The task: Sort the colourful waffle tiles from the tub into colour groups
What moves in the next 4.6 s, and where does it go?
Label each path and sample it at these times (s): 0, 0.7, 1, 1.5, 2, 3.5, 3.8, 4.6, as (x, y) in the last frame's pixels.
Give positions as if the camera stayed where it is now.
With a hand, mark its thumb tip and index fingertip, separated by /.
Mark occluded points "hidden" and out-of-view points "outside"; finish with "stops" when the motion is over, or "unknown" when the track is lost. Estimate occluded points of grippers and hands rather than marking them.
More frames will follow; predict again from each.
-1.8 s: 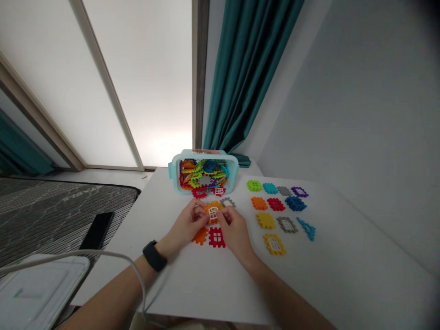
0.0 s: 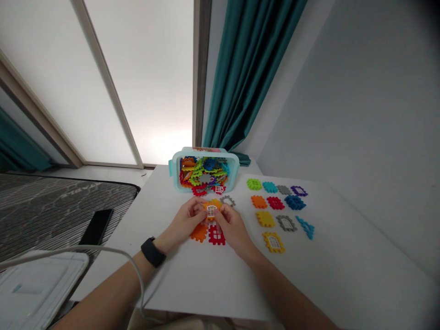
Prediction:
orange square frame tile: (211, 211) (211, 211) (210, 209) (210, 212) (229, 232) (295, 246) stops
white window insert: (211, 211) (211, 211) (210, 209) (210, 212) (229, 232) (295, 246) stops
left hand: (212, 212)/(207, 207) (209, 221)/(210, 202) (206, 220)/(205, 202) (208, 222)/(205, 206) (229, 247)/(222, 227) (279, 253)/(291, 250) (277, 254)/(285, 253) (277, 255)/(285, 250)
right hand: (214, 209)/(219, 219) (216, 209)/(217, 216) (217, 215)/(216, 201) (217, 221)/(210, 206) (235, 242)/(229, 228) (307, 258)/(296, 251) (307, 258)/(296, 250) (311, 255)/(301, 243)

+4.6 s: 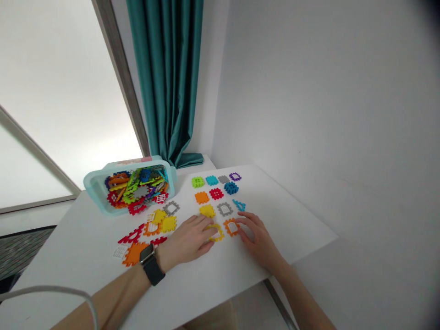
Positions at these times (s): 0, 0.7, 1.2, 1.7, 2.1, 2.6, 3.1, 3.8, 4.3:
grey square frame tile: (171, 209) (171, 209) (170, 208) (149, 215) (145, 224) (145, 223) (145, 219) (141, 220) (116, 221)
left hand: (212, 243)/(218, 236) (139, 228)/(144, 224) (134, 225)/(143, 219) (137, 226)/(136, 206) (137, 228)/(143, 214) (144, 233)/(139, 212) (145, 235)/(137, 206) (140, 234)/(135, 208) (119, 227)/(114, 210)
right hand: (240, 230)/(233, 223) (165, 227)/(158, 222) (177, 214)/(171, 212) (160, 211)/(158, 213) (149, 221)/(153, 225) (150, 220)/(155, 226) (147, 222)/(153, 227) (143, 225)/(150, 232) (155, 213)/(150, 215)

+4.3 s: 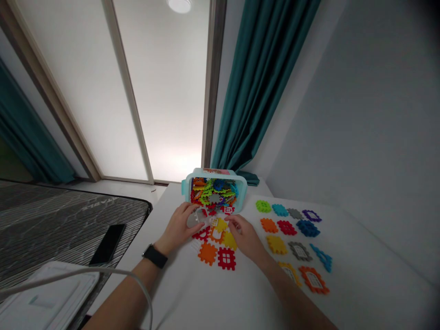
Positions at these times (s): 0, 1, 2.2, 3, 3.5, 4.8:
grey square frame tile: (199, 217) (202, 221) (202, 220) (213, 225) (217, 223) (217, 224)
white window insert: (214, 222) (214, 222) (219, 225) (221, 220) (224, 217) (217, 224)
left hand: (202, 223)/(201, 208) (206, 230)/(207, 212) (205, 227)/(206, 211) (213, 234)/(214, 216) (214, 222)/(212, 222) (215, 224)/(212, 222)
right hand: (230, 224)/(224, 223) (220, 222)/(215, 225) (221, 223)/(215, 222) (221, 220)/(221, 222) (223, 217)/(225, 219) (221, 222)/(220, 229)

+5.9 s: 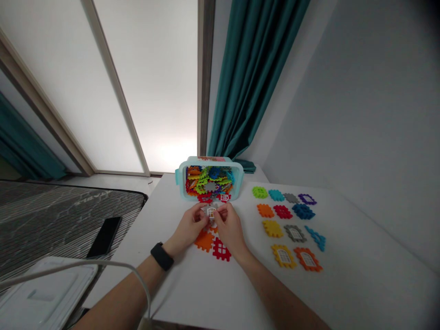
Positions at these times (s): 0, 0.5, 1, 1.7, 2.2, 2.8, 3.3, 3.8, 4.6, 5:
grey square frame tile: (210, 213) (210, 210) (211, 211) (210, 243) (209, 243) (208, 217) (209, 212) (204, 212) (205, 211) (208, 208)
white window insert: (211, 214) (210, 210) (211, 210) (210, 243) (209, 242) (208, 217) (208, 211) (204, 212) (205, 211) (208, 208)
left hand: (210, 217)/(211, 207) (208, 214)/(207, 209) (208, 220)/(207, 201) (202, 217)/(205, 219) (205, 256)/(209, 244) (204, 216)/(202, 219) (205, 214)/(202, 211) (204, 209)/(201, 206) (202, 206)/(203, 209) (194, 200)/(201, 203)
right hand: (215, 212)/(216, 213) (211, 212)/(214, 216) (215, 212)/(214, 203) (221, 213)/(214, 207) (220, 214)/(213, 213) (212, 223)/(210, 224) (212, 213)/(212, 219) (214, 216)/(208, 210) (211, 222)/(212, 198) (214, 219)/(213, 198)

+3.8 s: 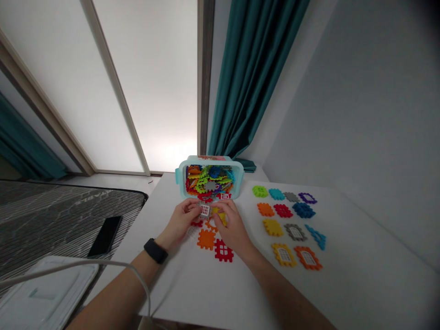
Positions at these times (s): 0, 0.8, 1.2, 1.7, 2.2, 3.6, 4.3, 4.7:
grey square frame tile: (205, 211) (205, 210) (208, 207) (208, 208) (209, 206) (216, 215) (215, 221) (213, 216)
white window insert: (205, 211) (205, 210) (208, 207) (209, 208) (208, 207) (213, 216) (213, 219) (213, 215)
left hand: (205, 208)/(202, 205) (203, 205)/(204, 208) (194, 199)/(202, 202) (202, 205)/(204, 206) (209, 216)/(209, 206) (210, 216)/(213, 213) (213, 217)/(209, 222) (213, 215)/(210, 217)
right hand: (215, 215)/(209, 209) (211, 220)/(213, 197) (215, 218)/(214, 197) (214, 218)/(210, 208) (213, 218)/(209, 210) (211, 220)/(214, 221) (209, 219)/(211, 221) (212, 214)/(215, 205)

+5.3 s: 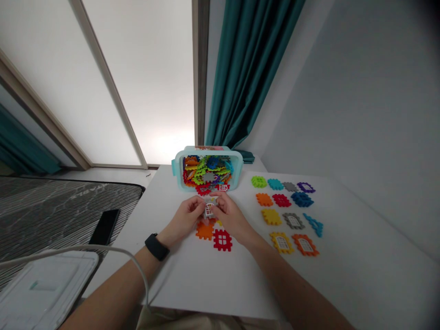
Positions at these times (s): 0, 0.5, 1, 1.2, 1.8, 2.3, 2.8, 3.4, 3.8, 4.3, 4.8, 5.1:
grey square frame tile: (211, 209) (210, 206) (211, 206) (211, 207) (211, 206) (209, 201) (208, 200) (210, 203) (212, 202) (213, 202) (224, 214) (250, 225)
white window insert: (210, 210) (210, 209) (210, 208) (210, 208) (211, 207) (208, 200) (207, 201) (210, 203) (211, 201) (212, 202) (225, 213) (250, 225)
left hand: (210, 202)/(206, 210) (211, 206)/(210, 209) (211, 205)/(211, 207) (212, 205)/(212, 203) (211, 206)/(213, 202) (208, 202)/(204, 204) (210, 203)/(209, 206) (211, 204)/(206, 209) (209, 203)/(205, 209) (209, 213)/(209, 196) (219, 224)/(220, 207) (246, 237)/(244, 218)
right hand: (210, 207)/(208, 197) (210, 207)/(209, 196) (209, 204)/(216, 211) (210, 203)/(217, 210) (209, 207)/(211, 210) (208, 212)/(211, 188) (213, 208)/(211, 195) (213, 204)/(216, 212) (214, 202)/(218, 197) (217, 203)/(213, 192) (229, 223)/(219, 205) (258, 234)/(248, 219)

